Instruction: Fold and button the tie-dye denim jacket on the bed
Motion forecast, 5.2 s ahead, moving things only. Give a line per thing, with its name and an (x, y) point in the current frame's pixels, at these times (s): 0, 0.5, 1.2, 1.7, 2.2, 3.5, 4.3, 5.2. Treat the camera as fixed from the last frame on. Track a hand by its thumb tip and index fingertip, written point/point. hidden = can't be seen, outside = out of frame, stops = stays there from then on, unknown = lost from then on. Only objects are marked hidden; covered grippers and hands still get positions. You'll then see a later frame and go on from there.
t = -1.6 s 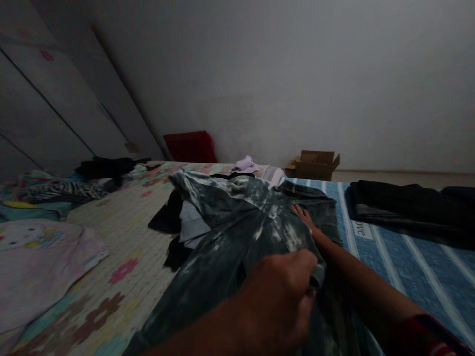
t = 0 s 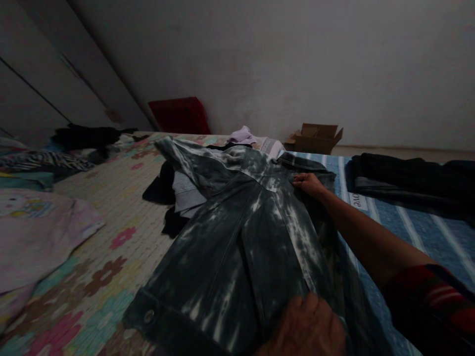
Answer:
tie-dye denim jacket: (246, 225) (247, 219) (246, 222) (246, 219) (245, 216) (246, 213) (247, 215) (247, 219)
left hand: (332, 325)/(327, 332) (325, 344)/(327, 322) (306, 348)/(315, 330) (292, 214)/(287, 200) (292, 214)/(285, 202) (291, 213)/(284, 202) (291, 213)/(285, 201) (280, 229)/(272, 212)
right hand: (293, 184)/(293, 185) (294, 183)/(294, 182) (293, 184)/(294, 184) (292, 185)/(290, 185) (291, 179)/(289, 179) (276, 195)/(279, 187) (277, 193)/(282, 184) (269, 203)/(276, 192)

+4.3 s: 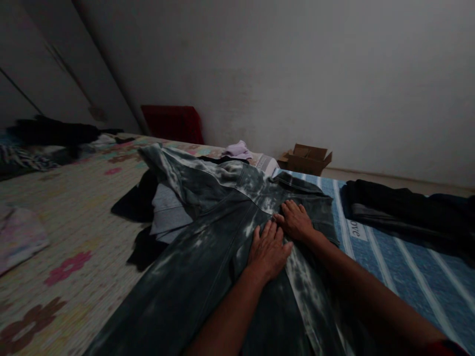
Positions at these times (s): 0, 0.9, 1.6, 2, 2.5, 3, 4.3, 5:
tie-dye denim jacket: (240, 241) (240, 246) (239, 247) (237, 248) (236, 256) (238, 261) (243, 265) (239, 257)
left hand: (291, 242)/(284, 227) (279, 262)/(269, 240) (280, 265)/(268, 240) (275, 269)/(262, 243) (272, 271)/(262, 245) (284, 321)/(268, 280) (286, 341)/(276, 296) (279, 338)/(274, 295)
right hand: (275, 216)/(280, 207) (266, 228)/(273, 215) (265, 230)/(274, 215) (265, 229)/(274, 214) (272, 260)/(274, 241) outside/(289, 302) outside outside

